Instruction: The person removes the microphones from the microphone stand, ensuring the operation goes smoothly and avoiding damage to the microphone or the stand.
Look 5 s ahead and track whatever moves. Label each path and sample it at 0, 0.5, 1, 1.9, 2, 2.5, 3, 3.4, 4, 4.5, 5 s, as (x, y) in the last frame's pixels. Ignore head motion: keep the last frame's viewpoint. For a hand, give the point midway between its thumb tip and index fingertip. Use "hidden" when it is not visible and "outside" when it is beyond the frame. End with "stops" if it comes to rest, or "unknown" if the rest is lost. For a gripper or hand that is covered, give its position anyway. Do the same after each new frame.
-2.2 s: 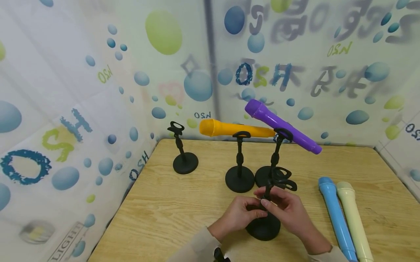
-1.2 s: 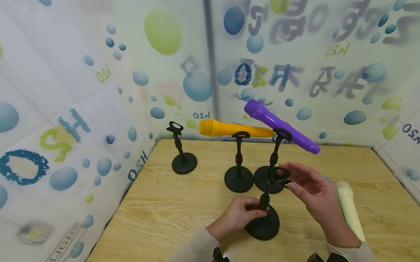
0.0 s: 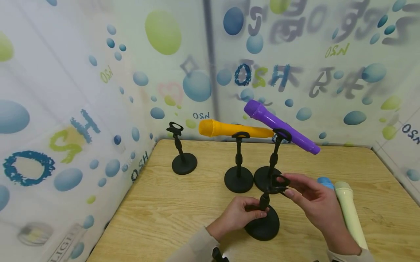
black microphone stand: (264, 205) (264, 205) (262, 205) (236, 199) (232, 197) (218, 193) (207, 186) (203, 181) (202, 172) (203, 162) (204, 157)
left hand: (264, 211) (264, 211) (262, 211) (237, 204) (233, 203) (219, 199) (208, 192) (204, 186) (202, 176) (203, 166) (204, 160)
right hand: (282, 183) (281, 188) (282, 185) (264, 177) (261, 177) (250, 176) (246, 175) (250, 173) (265, 167) (274, 166) (277, 168)

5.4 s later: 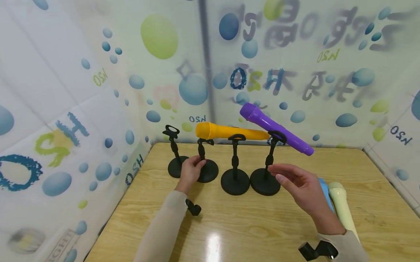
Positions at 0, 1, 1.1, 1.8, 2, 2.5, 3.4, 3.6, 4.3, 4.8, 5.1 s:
black microphone stand: (235, 164) (235, 164) (235, 164) (235, 164) (235, 164) (235, 164) (233, 167) (232, 170) (235, 182) (241, 192) (245, 198)
orange microphone: (231, 132) (231, 132) (231, 132) (231, 132) (231, 132) (231, 132) (229, 136) (227, 139) (230, 151) (238, 161) (243, 164)
left hand: (202, 159) (195, 163) (197, 165) (221, 173) (223, 173) (231, 170) (233, 175) (232, 178) (235, 191) (241, 200) (245, 204)
right hand: (272, 171) (272, 168) (271, 166) (257, 151) (257, 149) (261, 149) (279, 157) (281, 157) (285, 155) (268, 155) (258, 158)

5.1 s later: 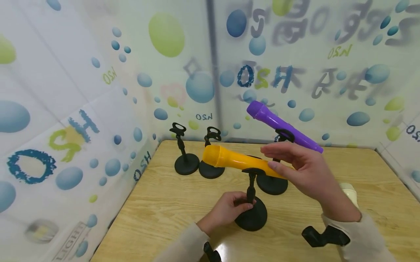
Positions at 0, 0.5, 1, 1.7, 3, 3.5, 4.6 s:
black microphone stand: (251, 196) (257, 200) (258, 201) stops
orange microphone: (249, 163) (254, 167) (256, 167) (256, 167) (249, 166) (241, 165) (241, 164)
left hand: (251, 203) (256, 208) (258, 209) stops
right hand: (264, 157) (251, 160) (240, 165) (240, 165) (229, 164) (222, 162) (222, 163)

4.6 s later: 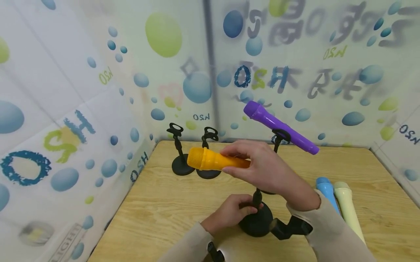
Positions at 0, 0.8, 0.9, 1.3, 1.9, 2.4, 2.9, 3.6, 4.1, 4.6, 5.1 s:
orange microphone: (238, 164) (235, 165) (235, 164) (231, 164) (220, 160) (201, 158) (207, 154) (242, 150) (271, 150) (290, 161) (298, 176)
right hand: (220, 163) (217, 164) (217, 164) (213, 163) (201, 160) (181, 159) (187, 156) (225, 149) (257, 147) (277, 155) (284, 166)

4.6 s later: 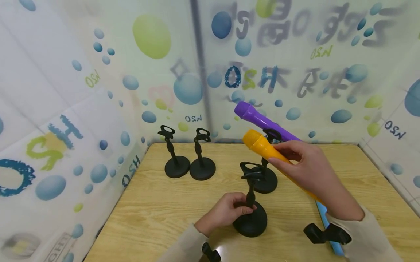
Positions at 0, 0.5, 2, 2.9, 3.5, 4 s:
orange microphone: (280, 160) (287, 175) (324, 204) (340, 210) (356, 218) (352, 215)
right hand: (267, 155) (276, 166) (324, 193) (355, 211) (367, 218) (366, 214)

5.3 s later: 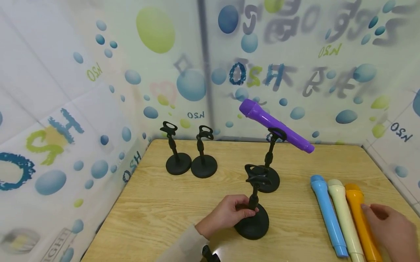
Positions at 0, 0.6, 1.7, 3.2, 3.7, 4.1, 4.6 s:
right hand: (368, 210) (322, 195) (255, 196) (249, 197) (254, 199) (249, 199) (239, 196)

